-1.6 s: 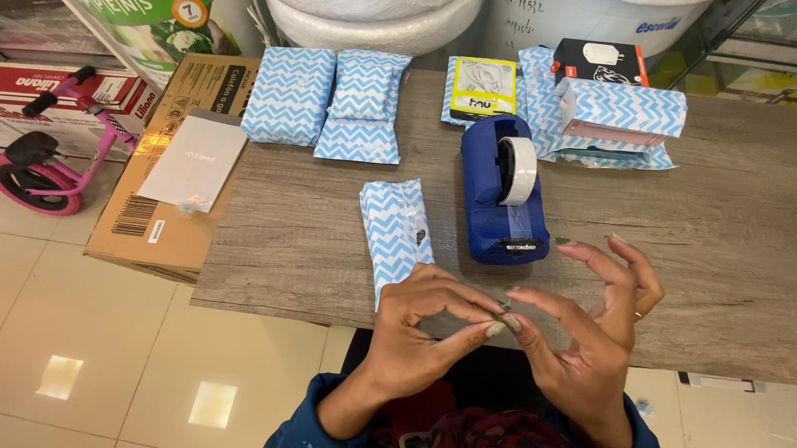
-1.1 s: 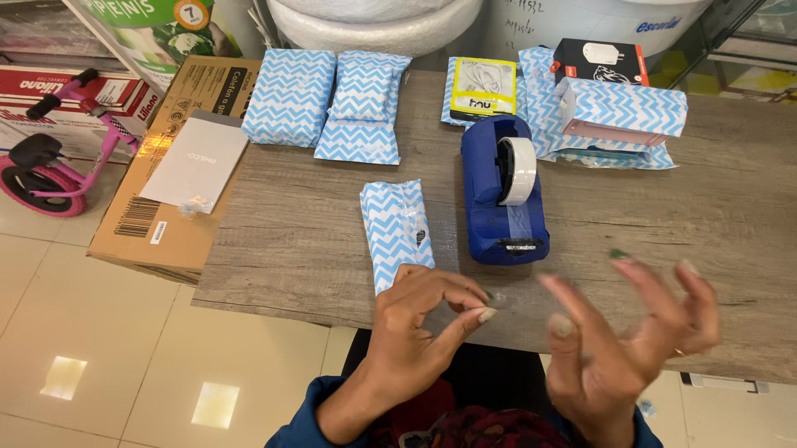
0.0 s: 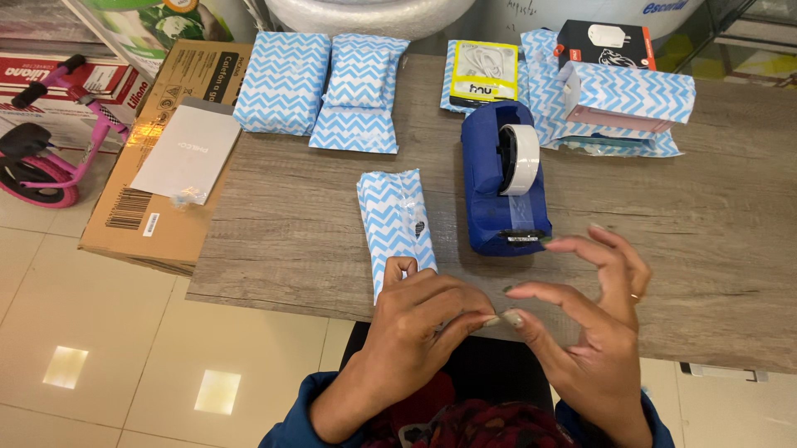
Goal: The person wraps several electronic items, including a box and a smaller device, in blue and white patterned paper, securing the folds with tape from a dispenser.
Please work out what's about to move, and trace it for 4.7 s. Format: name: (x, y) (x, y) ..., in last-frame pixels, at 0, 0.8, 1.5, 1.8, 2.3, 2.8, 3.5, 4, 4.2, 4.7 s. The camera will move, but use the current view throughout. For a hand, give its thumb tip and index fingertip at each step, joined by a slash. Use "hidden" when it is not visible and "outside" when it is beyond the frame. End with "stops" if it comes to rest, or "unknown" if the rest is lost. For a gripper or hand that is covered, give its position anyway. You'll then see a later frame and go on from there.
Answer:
blue box in chevron wrapping paper: (396, 231) (396, 231) (396, 231) (390, 233) (393, 232) (393, 232) (393, 233) (399, 240) (406, 238) (424, 241)
blue tape dispenser: (504, 179) (504, 179) (504, 179) (504, 179) (504, 179) (504, 179) (504, 179) (504, 179) (503, 182) (558, 202)
piece of clear tape: (501, 317) (486, 327) (474, 284) (470, 268) (422, 256) (419, 257) (427, 252) hidden hidden hidden
left hand: (486, 306)/(485, 316) (477, 321)/(471, 329) (403, 286)/(391, 282) (424, 287)/(405, 271) (427, 300)/(407, 270) (436, 305)/(412, 265) (415, 262)/(412, 260) (411, 264)/(401, 225) (415, 262)/(407, 225) (411, 251)/(409, 229)
right hand: (516, 307)/(513, 295) (499, 316)/(484, 309) (535, 289)/(526, 311) (469, 263)/(469, 267) (426, 252)/(424, 255) (426, 255)/(445, 231) (434, 252)/(432, 248) (490, 248)/(556, 214) (502, 248)/(525, 227) (555, 277)/(586, 254)

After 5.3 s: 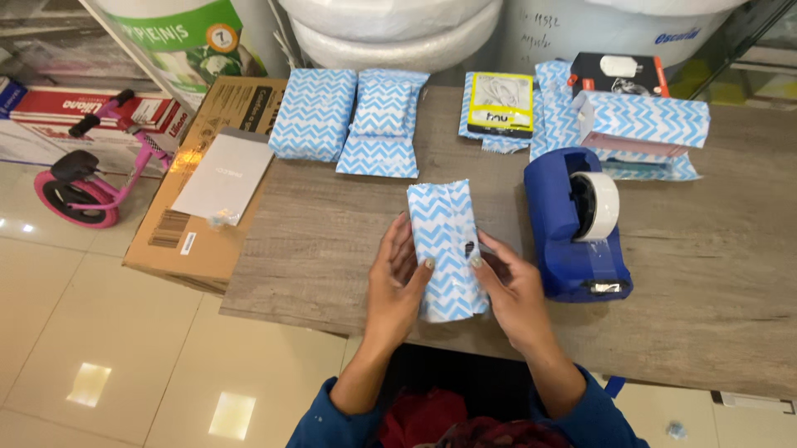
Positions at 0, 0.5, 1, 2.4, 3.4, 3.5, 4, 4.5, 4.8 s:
blue box in chevron wrapping paper: (447, 250) (465, 260) (483, 261) (463, 253) (453, 236) (460, 241) (465, 241) (459, 241) (473, 251)
left hand: (435, 262)/(406, 217) (460, 291)/(436, 229) (474, 294)/(459, 224) (466, 253)/(450, 222) (449, 240)/(441, 226) (457, 248)/(449, 231) (472, 262)/(453, 233) (469, 281)/(444, 222) (480, 296)/(450, 239)
right hand: (471, 260)/(469, 234) (482, 300)/(513, 226) (492, 302)/(533, 228) (500, 278)/(522, 204) (517, 270)/(520, 254) (497, 285)/(513, 236) (509, 268)/(515, 262) (507, 299)/(521, 232) (495, 297)/(512, 238)

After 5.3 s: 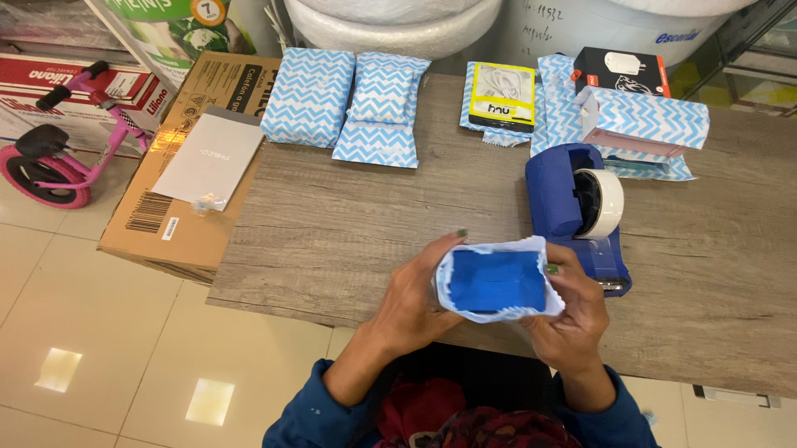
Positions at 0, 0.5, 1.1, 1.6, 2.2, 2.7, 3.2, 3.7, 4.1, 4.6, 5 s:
blue box in chevron wrapping paper: (497, 281) (504, 299) (500, 294) (506, 281) (507, 265) (510, 266) (478, 246) (482, 253) (485, 258) (498, 278) (500, 280)
left hand: (481, 309)/(464, 243) (467, 312)/(461, 310) (476, 314)/(485, 304) (489, 303)/(490, 293) (487, 291)/(492, 284) (483, 289)/(498, 280) (477, 285)/(460, 253) (475, 285)/(454, 227) (480, 290)/(455, 225) (482, 306)/(484, 299) (482, 306)/(495, 305)
right hand: (517, 316)/(550, 277) (518, 319)/(563, 296) (519, 313)/(539, 306) (527, 307)/(532, 299) (526, 298)/(522, 287) (493, 319)/(510, 307) (500, 353)/(551, 220) (507, 298)/(509, 300) (509, 306)/(522, 308) (526, 338)/(526, 284) (508, 345)/(518, 297)

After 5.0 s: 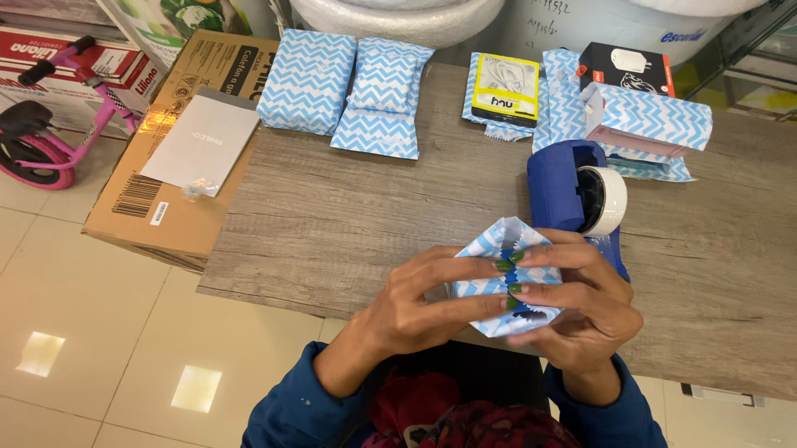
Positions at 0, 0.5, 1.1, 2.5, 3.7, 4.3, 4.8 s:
blue box in chevron wrapping paper: (507, 277) (504, 271) (508, 257) (489, 255) (493, 265) (502, 271) (506, 275)
left hand: (487, 304)/(501, 303) (485, 306)/(497, 299) (495, 304)/(495, 279) (488, 291)/(411, 187) (483, 292)/(458, 264) (497, 310)/(484, 279) (500, 313)/(501, 308)
right hand: (513, 344)/(524, 295) (523, 299)/(529, 299) (500, 294)/(523, 274) (511, 326)/(535, 312) (532, 303)/(547, 264) (516, 304)/(533, 297) (521, 278)/(536, 303)

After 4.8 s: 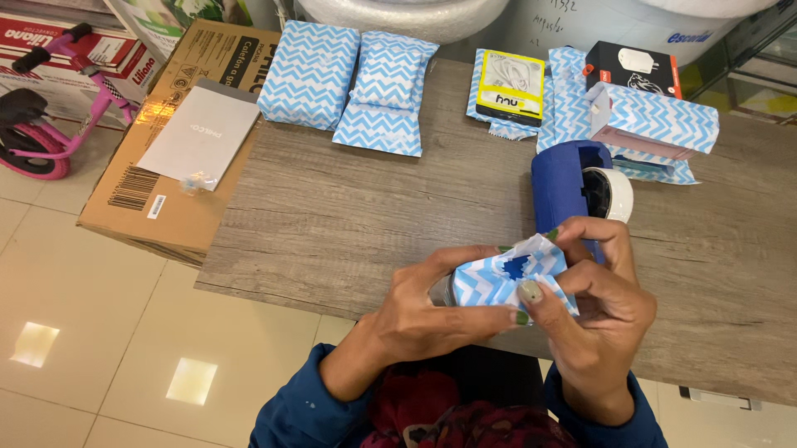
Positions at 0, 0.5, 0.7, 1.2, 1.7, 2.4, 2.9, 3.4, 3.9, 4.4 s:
blue box in chevron wrapping paper: (512, 279) (504, 283) (502, 276) (505, 277) (482, 251) (498, 249) (492, 247) (495, 246) (477, 246) (442, 248)
blue tape dispenser: (580, 212) (580, 212) (580, 212) (580, 212) (580, 212) (580, 212) (590, 223) stops
piece of clear tape: hidden hidden hidden hidden hidden (614, 272) (601, 306) (594, 306) (604, 339) (557, 315)
left hand: (504, 317)/(506, 313) (503, 309)/(501, 298) (493, 310)/(485, 292) (498, 307)/(484, 286) (493, 291)/(503, 292) (552, 303)/(558, 276) (547, 302)/(550, 281) (553, 302)/(556, 282) (532, 300)/(570, 293) (496, 261)/(571, 277)
right hand: (527, 282)/(541, 308) (518, 279)/(515, 261) (519, 306)/(507, 264) (546, 373)/(512, 281) (669, 293)/(665, 267) (624, 272)/(600, 278) (622, 309)/(595, 317) (597, 295)/(588, 302) (613, 328)/(596, 335) (574, 330)/(545, 318)

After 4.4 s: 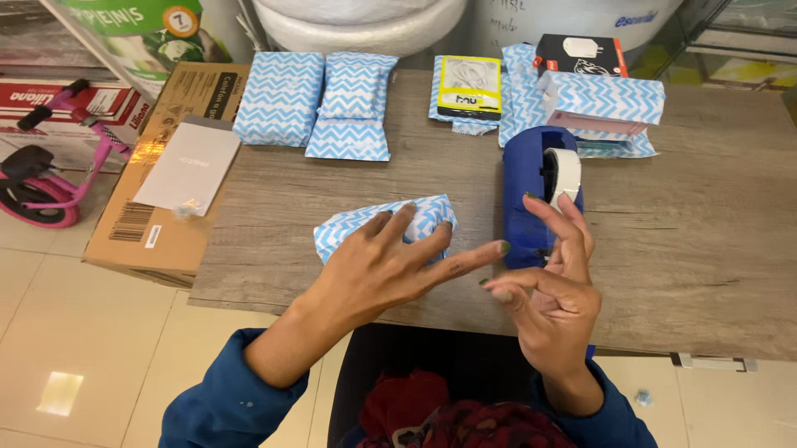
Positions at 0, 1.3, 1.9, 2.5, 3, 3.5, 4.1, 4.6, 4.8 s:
blue box in chevron wrapping paper: (384, 231) (415, 255) (423, 259) (436, 235) (447, 233) (453, 233) (452, 231) (438, 226) (421, 229)
piece of clear tape: (491, 279) (501, 287) (497, 289) (526, 264) (488, 252) (486, 251) hidden hidden hidden
left hand: (436, 239)/(499, 243) (446, 271)/(505, 276) (444, 277)/(502, 277) (453, 281)/(463, 276) (462, 280)/(466, 281) (459, 284)/(464, 289) (447, 291)/(468, 279) (442, 261)/(445, 263) (424, 244)/(394, 227)
right hand: (501, 289)/(485, 285) (504, 294)/(503, 276) (501, 292)/(507, 279) (531, 274)/(523, 267) (496, 255)/(492, 258) (489, 251)/(538, 211) (479, 255)/(516, 210) (524, 234)/(499, 192) (464, 269)/(478, 195)

